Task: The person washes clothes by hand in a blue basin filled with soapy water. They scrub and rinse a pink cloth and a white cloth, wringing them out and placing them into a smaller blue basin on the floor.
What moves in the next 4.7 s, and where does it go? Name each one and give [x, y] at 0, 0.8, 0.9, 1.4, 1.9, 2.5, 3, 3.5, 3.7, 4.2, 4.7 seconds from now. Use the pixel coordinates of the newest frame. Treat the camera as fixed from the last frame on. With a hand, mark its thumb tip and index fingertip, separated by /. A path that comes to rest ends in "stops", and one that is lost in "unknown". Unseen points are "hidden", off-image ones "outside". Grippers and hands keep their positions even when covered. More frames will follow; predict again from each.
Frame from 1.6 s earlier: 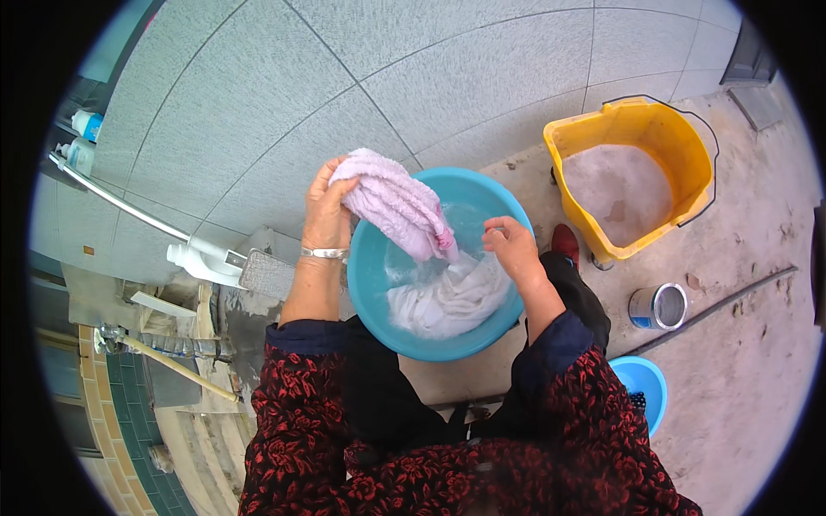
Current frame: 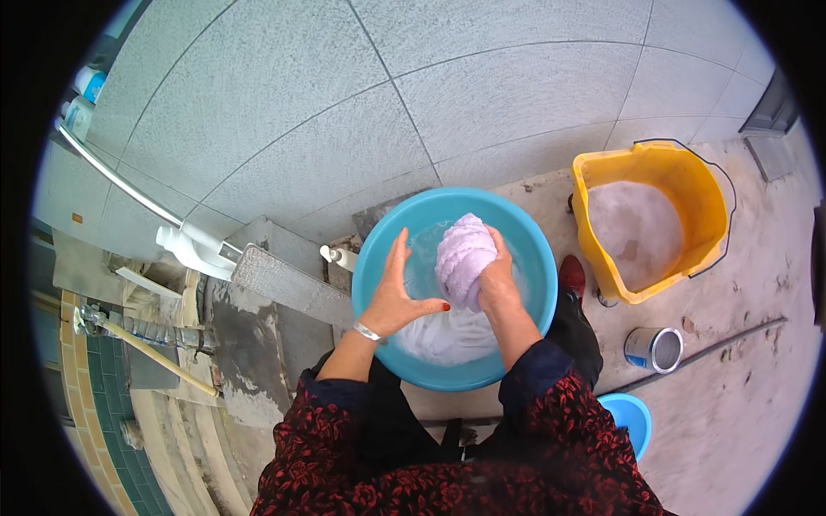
pink towel: [465, 261] [429, 263] [422, 262] [428, 268] [436, 267] [414, 301] [433, 299] [419, 286] [424, 307] [433, 274] [479, 259]
left hand: [442, 308]/[405, 237] [417, 255]/[420, 226] [394, 239]/[408, 223] [416, 249]/[416, 247] [388, 225]/[411, 244] [412, 241]/[419, 237] [442, 254]/[445, 251] [387, 232]/[427, 210] [426, 251]/[440, 238] [438, 249]/[435, 235] [468, 292]/[457, 252]
right hand: [466, 239]/[470, 224] [448, 267]/[449, 206] [461, 246]/[461, 204] [416, 279]/[451, 252] [444, 265]/[422, 263] [411, 303]/[397, 300] [420, 307]/[437, 291] [439, 285]/[411, 286] [415, 315]/[410, 299] [426, 306]/[449, 271] [488, 236]/[469, 233]

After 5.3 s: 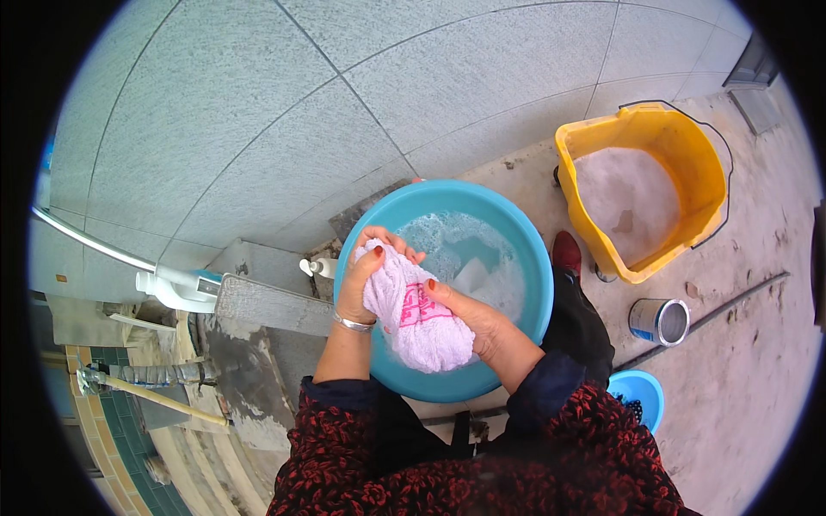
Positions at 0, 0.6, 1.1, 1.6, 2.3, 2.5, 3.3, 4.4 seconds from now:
pink towel: [416, 310] [414, 314] [430, 306] [408, 324] [432, 340] [437, 343] [692, 375] hidden
white cloth: [484, 284] [484, 284] [484, 284] [484, 284] [484, 284] [484, 284] [484, 284] [471, 311]
left hand: [380, 249]/[388, 240] [414, 272]/[422, 266] [438, 275]/[438, 278] [365, 280]/[377, 284] [427, 307]/[443, 307] [435, 307]/[454, 308] [417, 376]/[422, 360] [455, 355]/[433, 294]
right hand: [426, 282]/[400, 288] [399, 331]/[397, 313] [407, 329]/[420, 311] [437, 317]/[429, 309] [436, 328]/[439, 321] [434, 330]/[438, 323] [730, 384]/[719, 364] [493, 282]/[506, 252]

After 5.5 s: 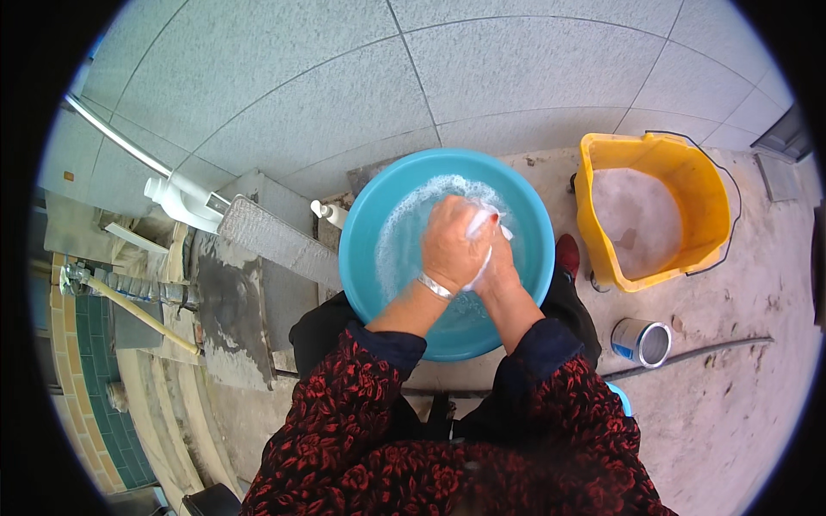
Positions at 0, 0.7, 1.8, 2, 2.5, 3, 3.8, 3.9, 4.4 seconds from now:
white cloth: [480, 245] [449, 267] [471, 257] [457, 248] [478, 232] [470, 223] [430, 234] [425, 216] [461, 255]
left hand: [490, 223]/[475, 205] [414, 270]/[408, 264] [449, 236]/[450, 232] [395, 226]/[407, 212] [422, 304]/[409, 222] [449, 275]/[454, 258] [420, 219]/[424, 200] [405, 178]/[407, 155] [438, 270]/[440, 233]
right hand: [484, 218]/[462, 213] [501, 252]/[496, 243] [480, 234]/[471, 230] [522, 225]/[517, 221] [487, 157]/[476, 160] [481, 155]/[477, 155] [519, 228]/[532, 208] [515, 230]/[529, 211] [530, 227]/[538, 216]

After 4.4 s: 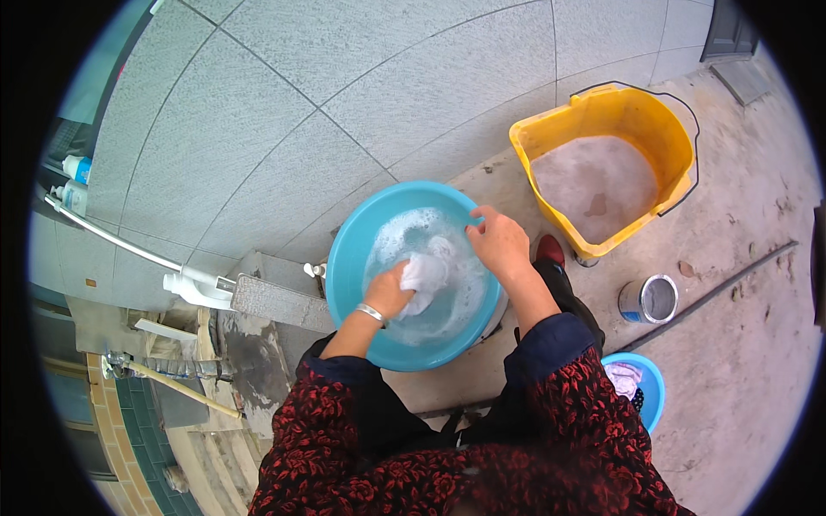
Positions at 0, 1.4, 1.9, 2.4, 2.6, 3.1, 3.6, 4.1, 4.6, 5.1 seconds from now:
white cloth: [426, 273] [411, 274] [431, 285] [407, 259] [425, 281] [438, 310] [440, 299] [427, 274] [429, 279] [430, 265]
left hand: [413, 292]/[407, 260] [380, 300]/[378, 269] [414, 306]/[399, 274] [385, 266]/[396, 262] [420, 297]/[415, 283] [437, 332]/[435, 326] [427, 301]/[421, 290] [411, 276]/[414, 249] [449, 264]/[438, 261] [389, 260]/[393, 260]
right hand: [472, 230]/[479, 218] [447, 238]/[452, 231] [463, 276]/[458, 239] [443, 258]/[442, 241] [439, 285]/[437, 254] [457, 320]/[447, 303] [454, 288]/[449, 267] [450, 237]/[461, 240] [459, 247]/[447, 252] [450, 217]/[460, 220]

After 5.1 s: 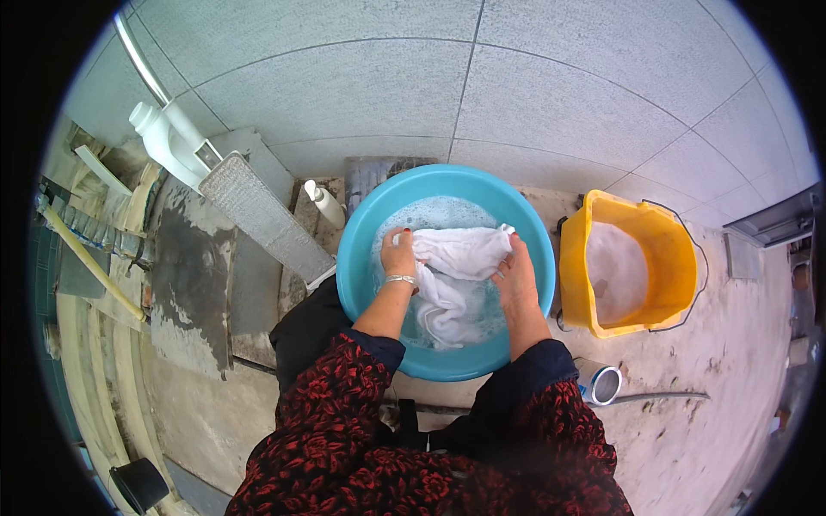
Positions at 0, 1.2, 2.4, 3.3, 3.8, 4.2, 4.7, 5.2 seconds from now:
white cloth: [453, 262] [439, 258] [445, 251] [452, 282] [456, 262] [459, 296] [445, 327] [476, 288]
left hand: [409, 230]/[406, 231] [393, 231]/[387, 231] [389, 215]/[393, 223] [454, 242]/[446, 251] [446, 265]/[445, 255] [464, 272]/[451, 277] [459, 290]/[448, 309] [452, 284]/[452, 271]
right hand: [514, 237]/[506, 238] [500, 237]/[492, 240] [506, 235]/[494, 233] [462, 264]/[448, 264] [487, 248]/[476, 255] [469, 273]/[457, 276] [440, 340]/[447, 302] [486, 294]/[490, 266]

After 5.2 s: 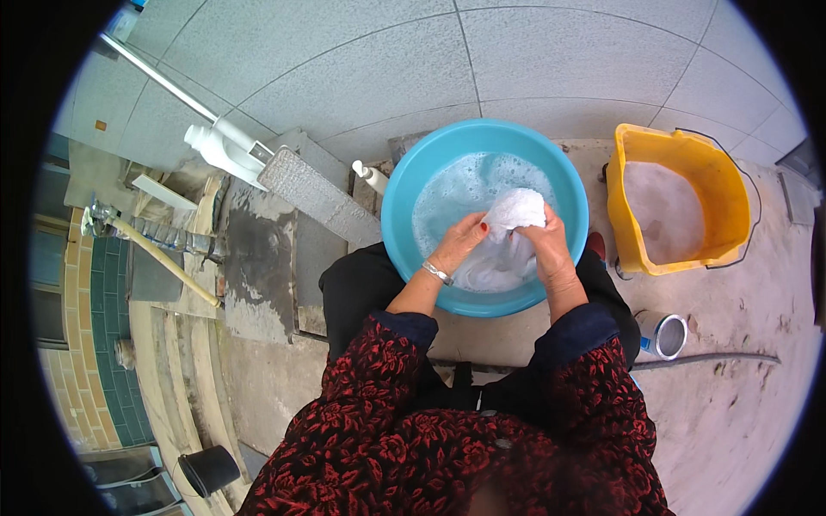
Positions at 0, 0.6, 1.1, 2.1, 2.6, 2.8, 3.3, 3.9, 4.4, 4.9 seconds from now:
white cloth: [510, 226] [522, 190] [499, 214] [501, 256] [517, 250] [484, 203] [463, 193] [479, 189] [502, 209] [494, 162]
left hand: [486, 224]/[491, 217] [470, 204]/[470, 186] [455, 211]/[451, 191] [568, 244]/[563, 227] [512, 198]/[511, 195] [466, 170]/[459, 167] [431, 175]/[429, 171] [425, 175]/[422, 172] [429, 170]/[425, 162] [478, 189]/[475, 169]
right hand: [515, 226]/[516, 200] [584, 197]/[569, 186] [533, 208]/[534, 203] [556, 197]/[534, 205] [528, 215]/[507, 221] [505, 209]/[507, 208] [483, 160]/[480, 139] [503, 177]/[506, 134] [500, 248]/[489, 204] [531, 137]/[518, 107]

